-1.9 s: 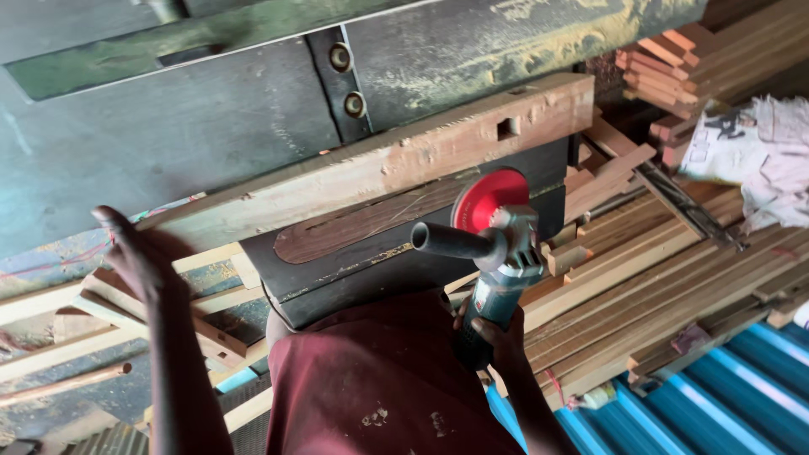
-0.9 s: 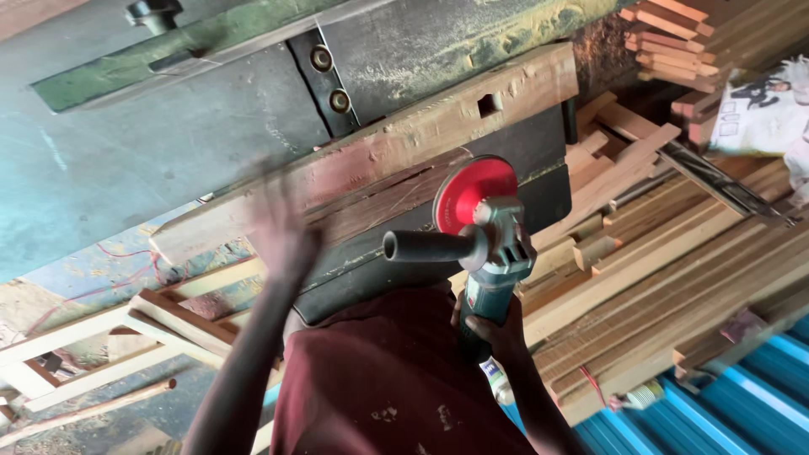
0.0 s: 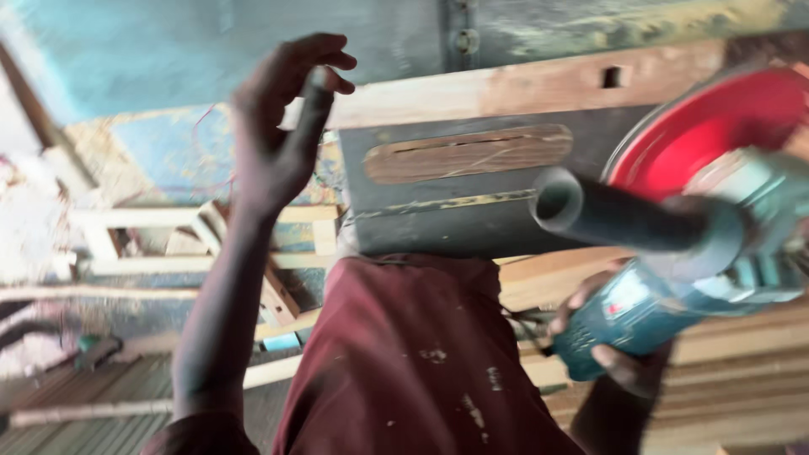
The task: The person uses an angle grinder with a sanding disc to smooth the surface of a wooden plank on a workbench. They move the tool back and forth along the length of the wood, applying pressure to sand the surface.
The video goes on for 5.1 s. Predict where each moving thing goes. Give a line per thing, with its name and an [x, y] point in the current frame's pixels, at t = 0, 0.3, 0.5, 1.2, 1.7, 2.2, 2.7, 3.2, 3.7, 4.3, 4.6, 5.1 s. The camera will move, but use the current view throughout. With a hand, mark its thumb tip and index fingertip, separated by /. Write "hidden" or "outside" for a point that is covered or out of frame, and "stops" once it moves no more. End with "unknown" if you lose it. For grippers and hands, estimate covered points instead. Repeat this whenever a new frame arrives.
teal angle grinder with red disc: [708, 253] [411, 237] [347, 267] [240, 252] [222, 220] [267, 219] [341, 218] [277, 211] [412, 205] [456, 207] [293, 198] [470, 202]
left hand: [332, 73]/[337, 43] [305, 279]/[279, 224] [293, 277]/[286, 276] [202, 254]/[197, 257] [180, 228]/[176, 232] [219, 222]/[212, 229] [287, 211]/[282, 204] [230, 217]/[222, 216] [339, 192]/[339, 195] [384, 194]/[386, 192] [252, 216]/[242, 221] [392, 191]/[391, 187]
right hand: [595, 347]/[621, 263] [437, 332]/[437, 246] [390, 358]/[376, 266] [302, 382]/[263, 260] [220, 268]/[242, 249] [267, 265]/[287, 245] [334, 255]/[348, 248] [261, 248]/[290, 239] [411, 242]/[416, 230] [454, 239]/[460, 232] [286, 236]/[311, 227] [467, 242]/[472, 226]

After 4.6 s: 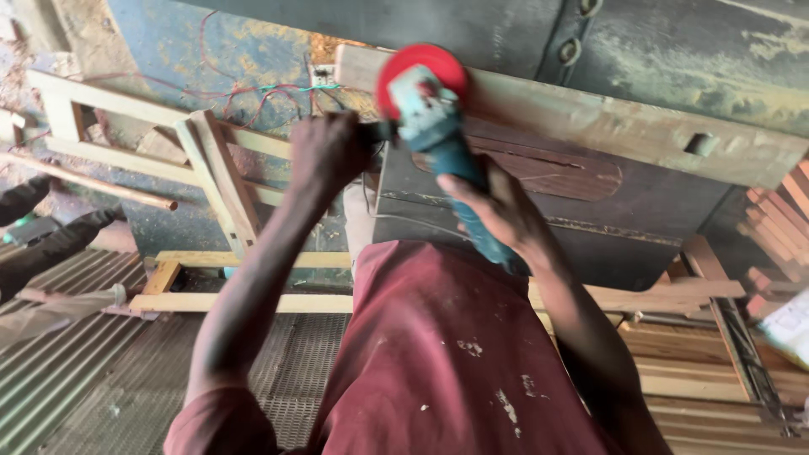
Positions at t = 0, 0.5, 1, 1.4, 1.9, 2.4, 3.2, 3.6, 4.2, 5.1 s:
teal angle grinder with red disc: [440, 139] [628, 205] [584, 196] [590, 215] [688, 227] [424, 171] [675, 228] [477, 172] [376, 130] [521, 173]
left hand: [366, 142]/[352, 143] [539, 168]/[538, 163] [506, 172]/[485, 173] [498, 191]/[494, 191] [602, 189]/[592, 178] [360, 175]/[343, 188] [586, 197]/[586, 183] [396, 168]/[385, 173] [300, 127]/[292, 138] [439, 150]/[428, 159]
right hand: [448, 181]/[455, 178] [627, 246]/[616, 230] [598, 238]/[586, 216] [607, 260]/[597, 240] [687, 262]/[665, 245] [459, 228]/[442, 207] [669, 261]/[646, 254] [485, 205]/[493, 209] [370, 159]/[388, 173] [531, 206]/[524, 214]

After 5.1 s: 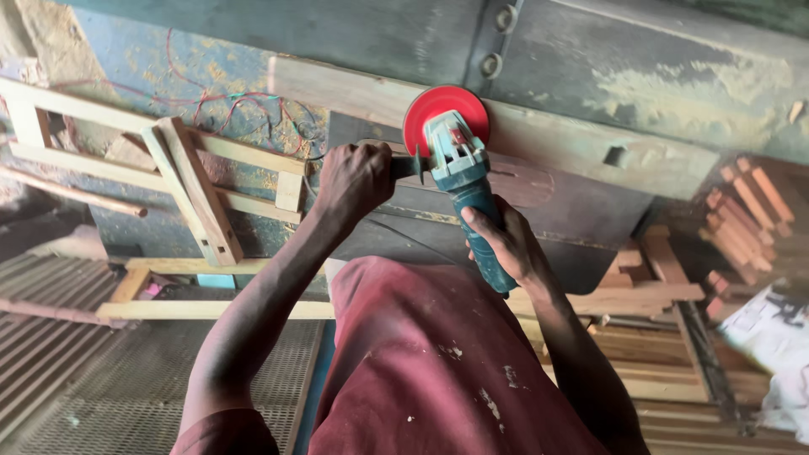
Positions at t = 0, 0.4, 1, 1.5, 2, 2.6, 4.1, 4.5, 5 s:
teal angle grinder with red disc: [463, 179] [567, 211] [572, 214] [701, 243] [710, 252] [669, 228] [623, 254] [504, 202] [653, 237]
left hand: [386, 160]/[376, 169] [495, 169]/[483, 172] [493, 177]/[490, 177] [642, 188]/[625, 194] [656, 192]/[643, 192] [599, 180]/[589, 178] [542, 220]/[523, 221] [431, 178]/[425, 184] [570, 187]/[564, 188]
right hand: [467, 212]/[469, 219] [568, 240]/[553, 243] [582, 250]/[559, 241] [700, 280]/[663, 274] [710, 279]/[675, 272] [686, 269]/[646, 260] [633, 287]/[612, 276] [531, 249]/[525, 242] [664, 275]/[635, 271]

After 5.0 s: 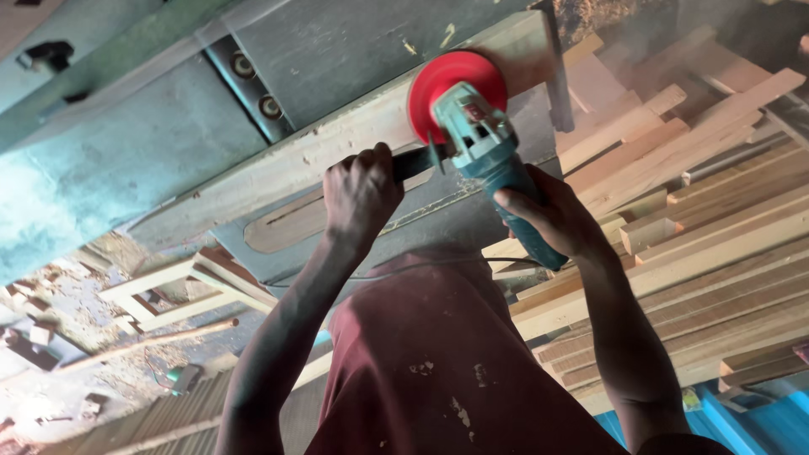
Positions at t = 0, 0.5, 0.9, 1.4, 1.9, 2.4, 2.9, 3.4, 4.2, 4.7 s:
teal angle grinder with red disc: [487, 158] [592, 128] [602, 117] [599, 125] [591, 121] [550, 128] [462, 160] [344, 196] [555, 112] [440, 158]
left hand: [384, 166]/[380, 170] [479, 98]/[471, 111] [506, 86]/[497, 89] [495, 96]/[488, 99] [489, 94]/[480, 96] [440, 111]/[440, 118] [367, 152]/[363, 163] [271, 210]/[271, 216] [447, 110]/[451, 111] [353, 169]/[351, 177]
right hand: [501, 196]/[501, 196] [597, 172]/[576, 175] [612, 164]/[582, 173] [604, 175]/[581, 180] [594, 170]/[572, 177] [559, 167]/[542, 176] [471, 192]/[468, 197] [364, 229]/[383, 217] [565, 151]/[552, 157] [465, 198]/[469, 196]

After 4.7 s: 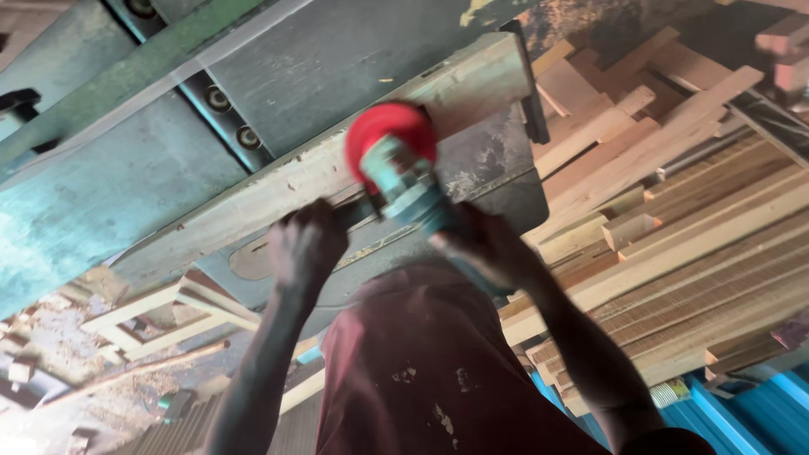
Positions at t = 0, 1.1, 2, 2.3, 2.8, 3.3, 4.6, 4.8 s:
teal angle grinder with red disc: [415, 200] [386, 235] [574, 151] [526, 157] [279, 245] [500, 157] [290, 230] [240, 246]
left hand: [331, 212]/[329, 219] [310, 248]/[310, 253] [482, 122]/[481, 116] [432, 137]/[431, 142] [233, 272]/[228, 286] [403, 169]/[404, 175] [240, 255]/[240, 259] [208, 270]/[208, 277]
right hand: [439, 241]/[445, 234] [403, 272]/[417, 257] [584, 176]/[566, 186] [534, 186]/[523, 199] [292, 284]/[323, 261] [520, 197]/[515, 195] [295, 258]/[320, 252] [236, 281]/[266, 268]

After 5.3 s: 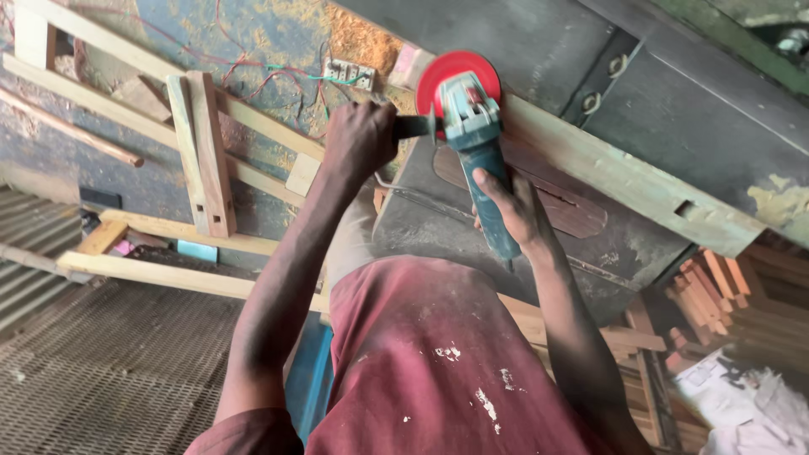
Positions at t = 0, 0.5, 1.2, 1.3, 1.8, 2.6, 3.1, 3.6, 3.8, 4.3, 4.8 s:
teal angle grinder with red disc: [474, 143] [606, 230] [751, 323] [744, 328] [581, 246] [742, 344] [795, 391] outside outside [796, 388] [669, 284]
tapered wooden plank with square mortise: [569, 149] [569, 149] [569, 149] [569, 149] [569, 149] [569, 149] [616, 155] [612, 172] [615, 160] [593, 140] [618, 182]
left hand: [394, 123]/[385, 126] [534, 181]/[528, 183] [706, 249]/[692, 248] [699, 256]/[693, 252] [505, 203]/[500, 204] [691, 275]/[694, 266] [603, 181]/[664, 122] [599, 199]/[638, 160] [588, 199]/[632, 137] [581, 160]/[641, 126] [545, 230]/[570, 194]
right hand: [481, 173]/[477, 182] [608, 261]/[588, 261] [756, 354]/[705, 340] [744, 357]/[697, 343] [599, 290]/[573, 277] [721, 369]/[695, 357] [751, 401]/[743, 391] [777, 409]/[770, 390] [782, 409]/[774, 394] [744, 405]/[740, 387] [626, 323]/[631, 306]

